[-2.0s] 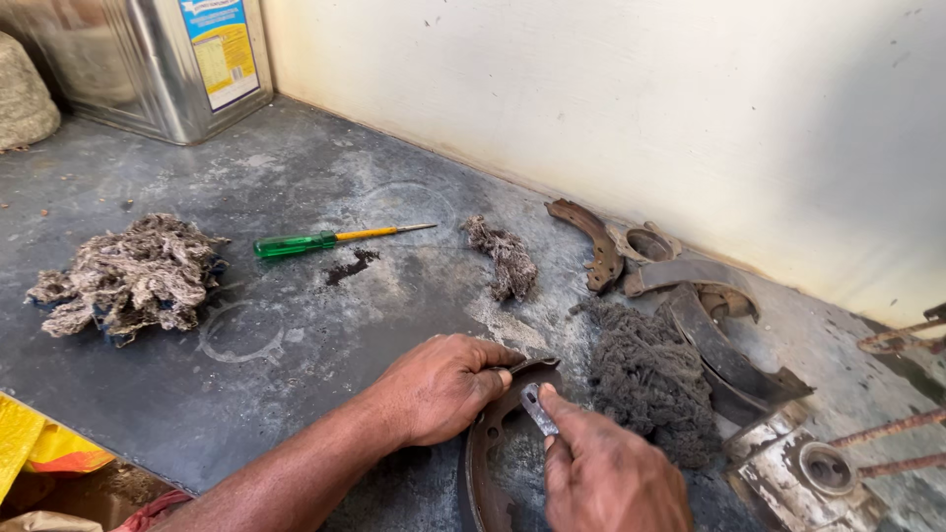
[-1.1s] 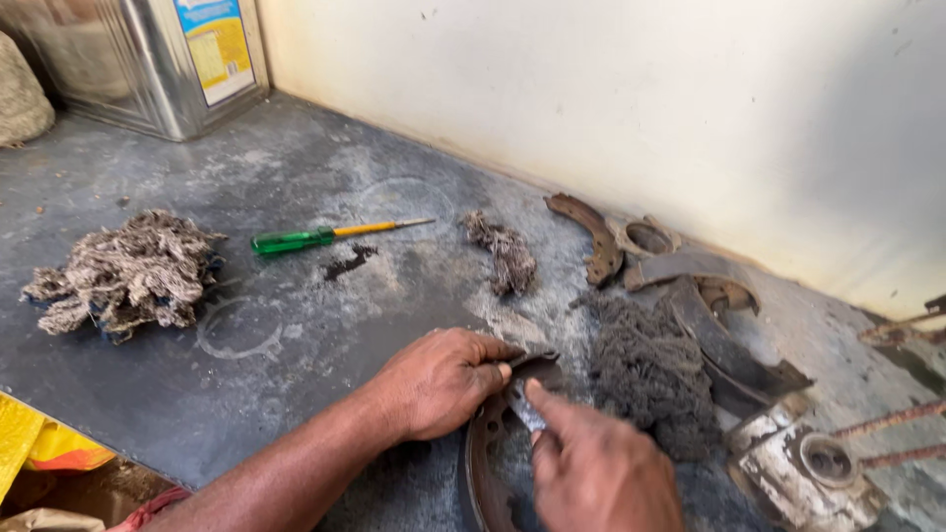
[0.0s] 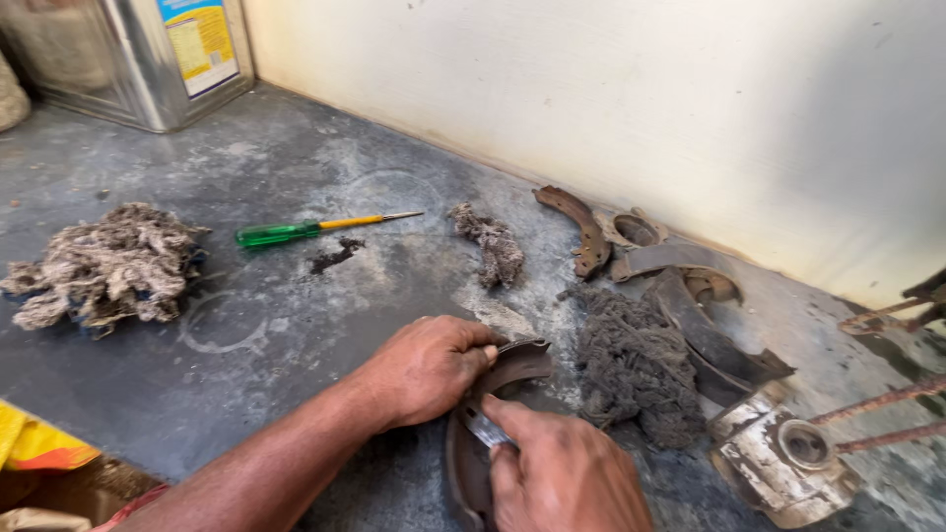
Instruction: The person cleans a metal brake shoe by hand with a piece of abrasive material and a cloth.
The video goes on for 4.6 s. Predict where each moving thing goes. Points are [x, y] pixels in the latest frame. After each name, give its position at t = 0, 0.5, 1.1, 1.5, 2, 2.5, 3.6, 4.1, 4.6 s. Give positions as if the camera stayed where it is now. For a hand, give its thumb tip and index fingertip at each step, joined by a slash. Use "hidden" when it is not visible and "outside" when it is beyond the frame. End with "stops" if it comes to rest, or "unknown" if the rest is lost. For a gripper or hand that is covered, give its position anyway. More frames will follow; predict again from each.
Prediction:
curved metal brake shoe: [464, 424] [468, 421] [476, 414] [476, 418] [466, 445] [471, 446] stops
flat metal scraper blade: [489, 433] [511, 396] [530, 384] [584, 382] [565, 366] [568, 368] [557, 370] [574, 393] [567, 396]
left hand: [490, 354]/[495, 343] [495, 355]/[499, 341] [490, 360]/[490, 356] [497, 364]/[492, 357] [480, 378]/[495, 344] [486, 378]/[502, 346] [489, 378]/[496, 350] [489, 378]/[503, 345] [501, 393]/[499, 353]
right hand: [508, 456]/[500, 406] [513, 396]/[507, 353] [547, 405]/[543, 377] [592, 396]/[596, 360] [560, 380]/[567, 338] [572, 390]/[574, 352] [562, 392]/[562, 341] [550, 411]/[568, 358] [554, 410]/[561, 379]

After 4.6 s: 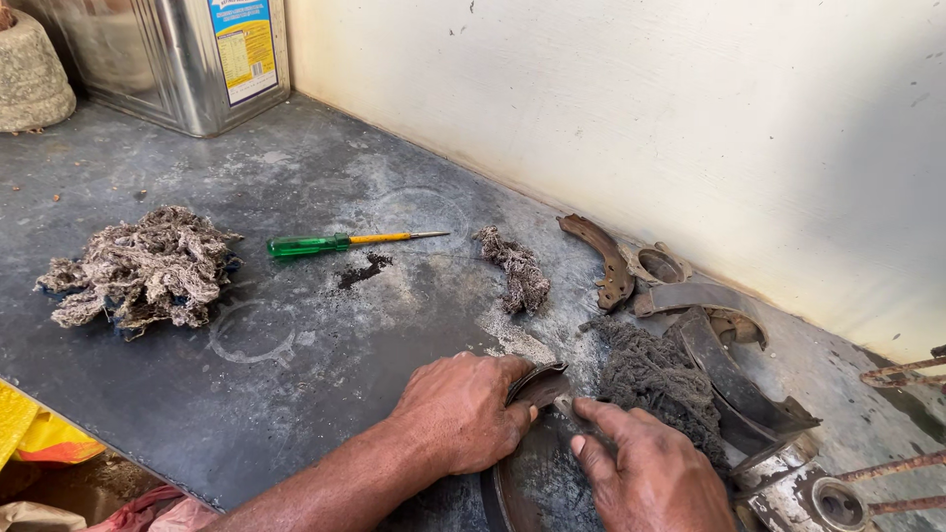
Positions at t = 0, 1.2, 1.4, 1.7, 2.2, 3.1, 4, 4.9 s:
curved metal brake shoe: [500, 471] [493, 480] [489, 480] [486, 479] [492, 474] [493, 475] [493, 493] [501, 483]
flat metal scraper blade: [590, 427] [570, 407] [568, 410] [564, 401] [562, 413] [548, 394] [605, 413] [572, 410]
left hand: [529, 422]/[524, 380] [525, 419]/[529, 382] [519, 424]/[518, 387] [515, 423]/[516, 397] [525, 419]/[526, 375] [521, 415]/[516, 391] [511, 445]/[510, 402] [518, 436]/[514, 400]
right hand: [577, 442]/[583, 409] [583, 420]/[578, 391] [576, 422]/[574, 398] [581, 419]/[579, 398] [570, 424]/[571, 393] [557, 410]/[558, 395] [601, 421]/[601, 397] [582, 423]/[581, 398]

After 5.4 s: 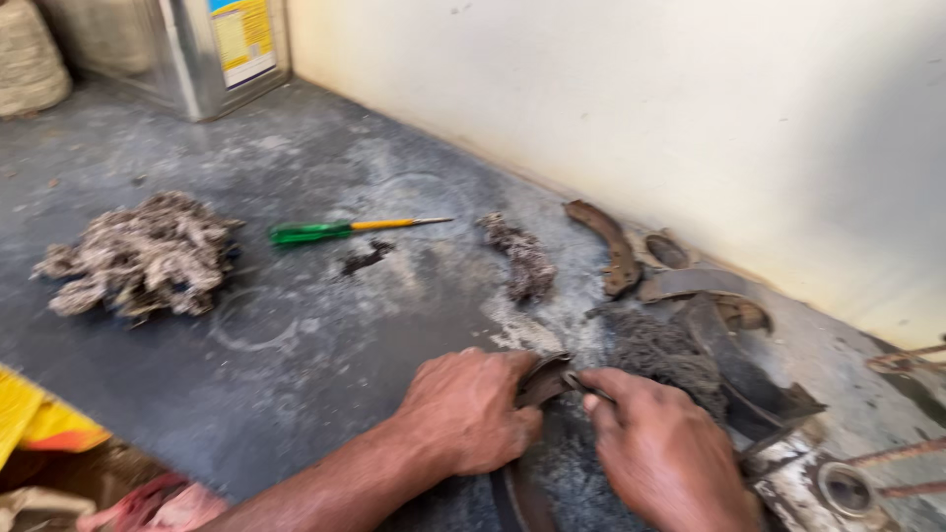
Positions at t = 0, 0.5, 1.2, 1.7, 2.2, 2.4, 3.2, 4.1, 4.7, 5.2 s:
curved metal brake shoe: [508, 474] [508, 471] [516, 475] [510, 477] [510, 470] [510, 468] [517, 423] [517, 423] [512, 433] [510, 443]
flat metal scraper blade: [585, 389] [587, 388] [600, 391] [568, 415] [565, 404] [553, 413] [654, 448] [682, 475] [711, 504] [711, 504]
small wad of cotton rag: [523, 259] [523, 259] [523, 259] [523, 259] [523, 259] [523, 259] [523, 259] [657, 288] [595, 385] [588, 368]
left hand: [526, 426]/[521, 402] [529, 421]/[522, 388] [537, 427]/[530, 399] [533, 428]/[529, 378] [530, 418]/[523, 378] [527, 419]/[523, 374] [539, 348]/[512, 337] [614, 320]/[623, 297] [526, 397]/[526, 366] [526, 393]/[528, 374]
right hand: [592, 403]/[595, 388] [588, 399]/[593, 380] [605, 408]/[606, 392] [575, 424]/[577, 399] [572, 418]/[580, 399] [563, 424]/[565, 395] [650, 455]/[651, 416] [652, 417]/[699, 349] [579, 398]/[589, 358] [544, 432]/[533, 386]

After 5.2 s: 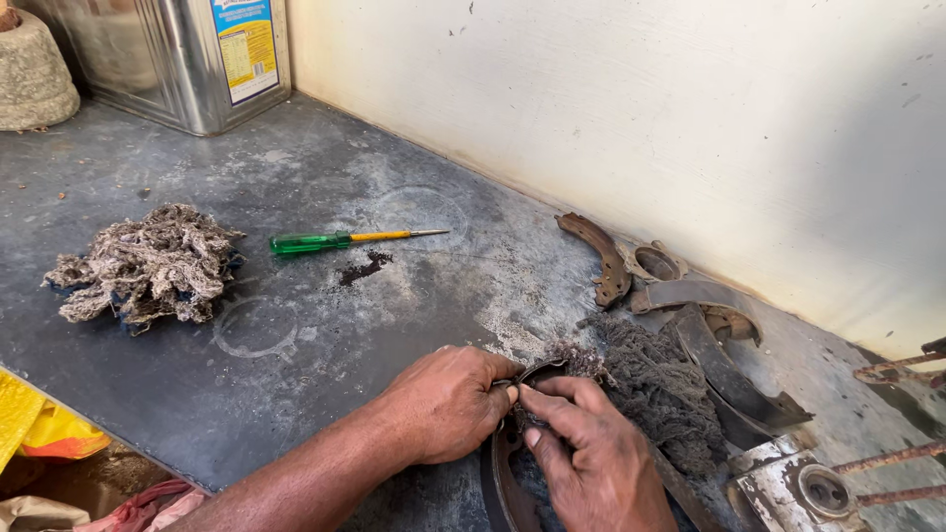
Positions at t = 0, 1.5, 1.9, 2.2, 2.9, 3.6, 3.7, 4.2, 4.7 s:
curved metal brake shoe: [498, 445] [503, 449] [496, 455] [494, 459] [499, 460] [495, 446] [489, 454] [475, 459] [493, 395]
small wad of cotton rag: [569, 368] [556, 354] [562, 363] [577, 385] [585, 392] [591, 447] [596, 430] [545, 384] [599, 402]
left hand: [513, 395]/[516, 377] [515, 385]/[519, 370] [510, 381]/[515, 369] [515, 381]/[516, 376] [522, 380]/[513, 382] [511, 382]/[500, 382] [506, 390]/[495, 388] [502, 409]/[508, 387] [476, 398]/[491, 376]
right hand: [531, 434]/[521, 389] [540, 377]/[558, 369] [521, 437]/[514, 407] [535, 473]/[500, 465] [544, 489]/[517, 452] [629, 474]/[608, 466] [626, 448]/[617, 427] [536, 417]/[528, 382] [623, 434]/[607, 414]

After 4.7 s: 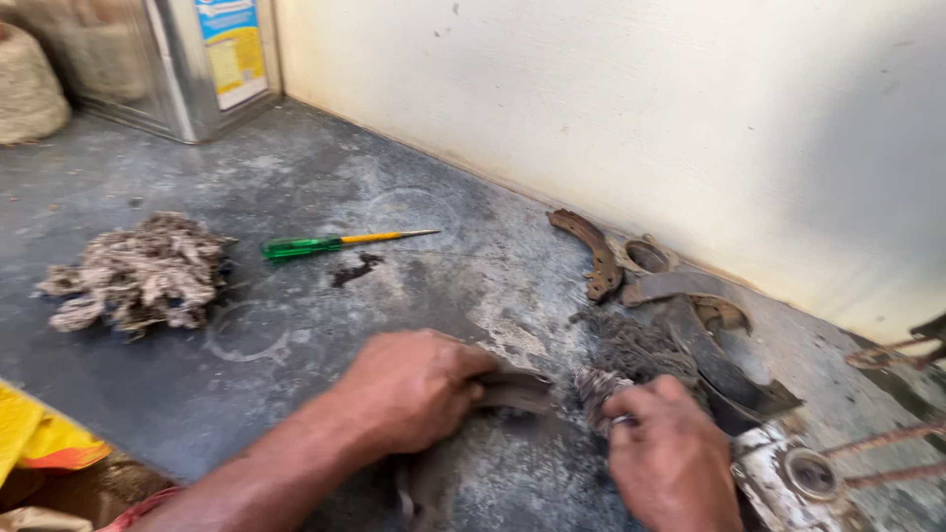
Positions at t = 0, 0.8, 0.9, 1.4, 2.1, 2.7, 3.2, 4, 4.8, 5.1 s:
curved metal brake shoe: [494, 392] [484, 376] [499, 379] [509, 387] [484, 373] [472, 361] [504, 378] [547, 404] [537, 405] [532, 401]
flat metal scraper blade: [691, 489] [691, 489] [691, 489] [691, 489] hidden hidden [657, 405] [582, 383] [559, 388] [575, 390]
small wad of cotton rag: [599, 396] [563, 391] [554, 389] [558, 389] [582, 377] [557, 414] stops
left hand: [476, 394]/[491, 373] [485, 366]/[490, 360] [488, 370]/[493, 360] [490, 387]/[498, 363] [459, 384]/[492, 357] [446, 378]/[459, 354] [458, 407]/[495, 327] [487, 441]/[524, 366] [491, 435]/[521, 361] [475, 435]/[514, 358]
right hand: [623, 427]/[607, 408] [550, 399]/[547, 372] [550, 393]/[550, 360] [565, 380]/[549, 371] [610, 371]/[652, 309] [666, 464]/[665, 416] [655, 428]/[655, 398] [597, 414]/[591, 380] [580, 406]/[572, 355] [581, 400]/[589, 354]

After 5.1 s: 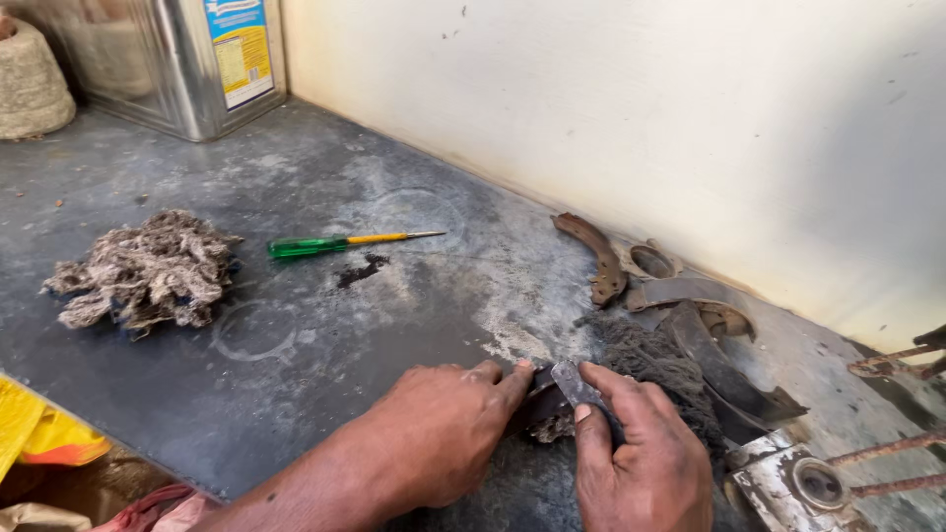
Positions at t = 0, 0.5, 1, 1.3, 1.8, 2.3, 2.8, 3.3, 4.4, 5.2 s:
curved metal brake shoe: [534, 403] [511, 396] [512, 398] [507, 402] [507, 396] [491, 408] [484, 406] [491, 395] [506, 380] [495, 400]
flat metal scraper blade: [579, 393] [560, 382] [537, 377] [538, 378] [533, 378] [523, 397] [520, 390] [521, 402] [500, 400] [495, 399]
left hand: [477, 437]/[517, 361] [491, 414]/[513, 361] [484, 418]/[516, 373] [479, 418]/[510, 371] [482, 413]/[495, 385] [483, 469]/[476, 365] [446, 445]/[445, 434] [463, 438]/[459, 421] [470, 436]/[454, 413] [456, 425]/[434, 412]
right hand: [583, 403]/[591, 358] [573, 411]/[557, 349] [561, 399]/[543, 359] [560, 398]/[559, 360] [561, 410]/[552, 372] [535, 425]/[534, 377] [531, 415]/[533, 372] [525, 420]/[532, 379] [519, 428]/[515, 380] [520, 412]/[512, 375]

